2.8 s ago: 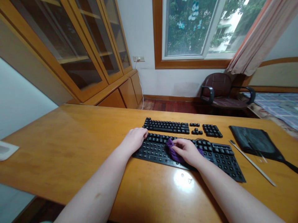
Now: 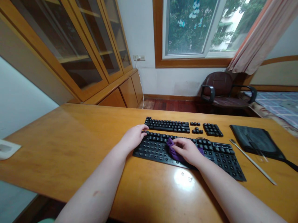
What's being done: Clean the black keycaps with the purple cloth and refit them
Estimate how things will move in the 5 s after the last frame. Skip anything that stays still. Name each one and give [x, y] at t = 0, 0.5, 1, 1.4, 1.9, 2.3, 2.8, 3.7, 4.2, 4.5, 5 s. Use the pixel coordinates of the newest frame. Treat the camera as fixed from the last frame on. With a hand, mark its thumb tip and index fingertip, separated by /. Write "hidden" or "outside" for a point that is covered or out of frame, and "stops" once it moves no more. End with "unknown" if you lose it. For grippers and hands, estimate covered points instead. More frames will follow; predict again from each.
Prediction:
black keycap: [150, 118] [150, 118] [150, 118] [150, 118] [150, 118] [150, 118] [151, 117] [148, 114] [170, 141] stops
left hand: [146, 133]/[149, 130] [145, 137]/[148, 135] [146, 137]/[149, 136] [146, 138]/[149, 136] [146, 138]/[149, 137] [149, 118]/[149, 119] [151, 115]/[150, 116] [150, 113]/[150, 112] [170, 145]/[171, 141] stops

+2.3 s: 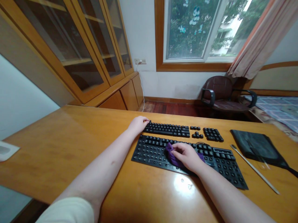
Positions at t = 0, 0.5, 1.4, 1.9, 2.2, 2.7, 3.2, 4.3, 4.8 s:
black keycap: [150, 121] [151, 121] [148, 118] [169, 146] stops
left hand: [148, 122]/[149, 122] [151, 118]/[150, 119] [150, 117]/[150, 116] [169, 150]/[170, 146] [169, 150]/[171, 148] [169, 150]/[171, 146] [170, 149]/[170, 145] [170, 150]/[171, 145] [168, 154]/[173, 149]

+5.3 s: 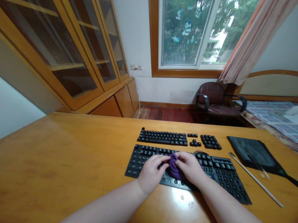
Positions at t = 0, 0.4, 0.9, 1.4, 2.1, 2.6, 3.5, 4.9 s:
black keycap: [167, 161] [167, 162] [167, 164] [138, 144] hidden hidden hidden hidden
left hand: [167, 164]/[171, 159] [168, 165]/[168, 159] [170, 170]/[166, 165] [139, 147]/[139, 144] [139, 154]/[139, 150] [139, 155]/[138, 150] [138, 152]/[139, 150] [145, 126]/[145, 125]
right hand: [175, 161]/[170, 161] [174, 160]/[169, 158] [173, 167]/[167, 164] [174, 163]/[170, 163] stops

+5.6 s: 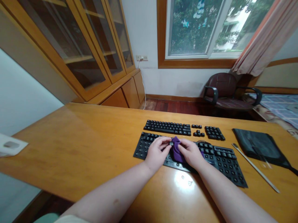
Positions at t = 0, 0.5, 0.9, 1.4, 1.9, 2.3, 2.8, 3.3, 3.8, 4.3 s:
left hand: [169, 146]/[170, 140] [170, 149]/[174, 144] [172, 151]/[176, 146] [173, 150]/[176, 145] [173, 150]/[175, 146] [173, 151]/[174, 146] [172, 153]/[175, 148] [171, 153]/[178, 151] [175, 155]/[179, 152] [174, 153]/[178, 148]
right hand: [177, 145]/[172, 142] [175, 151]/[171, 148] [176, 148]/[173, 152] [177, 148]/[173, 150] [177, 152]/[173, 151] [175, 150]/[173, 151] [176, 146]/[174, 152] [175, 155]/[174, 153] [177, 150]/[177, 153] [176, 148]/[173, 151]

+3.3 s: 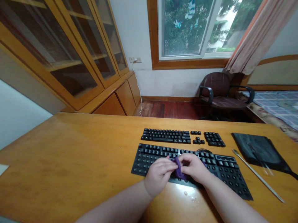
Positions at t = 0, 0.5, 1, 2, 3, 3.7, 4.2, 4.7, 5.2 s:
left hand: [172, 169]/[180, 168] [176, 172]/[181, 169] [176, 170]/[179, 164] [138, 154]/[136, 151] [141, 155]/[138, 151] [141, 155]/[138, 152] [137, 152]/[137, 150] stops
right hand: [176, 170]/[176, 167] [178, 164]/[178, 167] [177, 163]/[174, 166] [178, 161]/[176, 164] stops

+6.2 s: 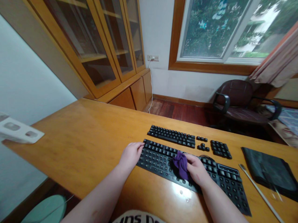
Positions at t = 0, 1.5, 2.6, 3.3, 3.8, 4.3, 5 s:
left hand: [142, 146]/[145, 145] [142, 146]/[145, 145] [143, 146]/[146, 146] [144, 146]/[145, 146] [142, 149]/[144, 146] [146, 128]/[147, 128] [150, 124]/[150, 123]

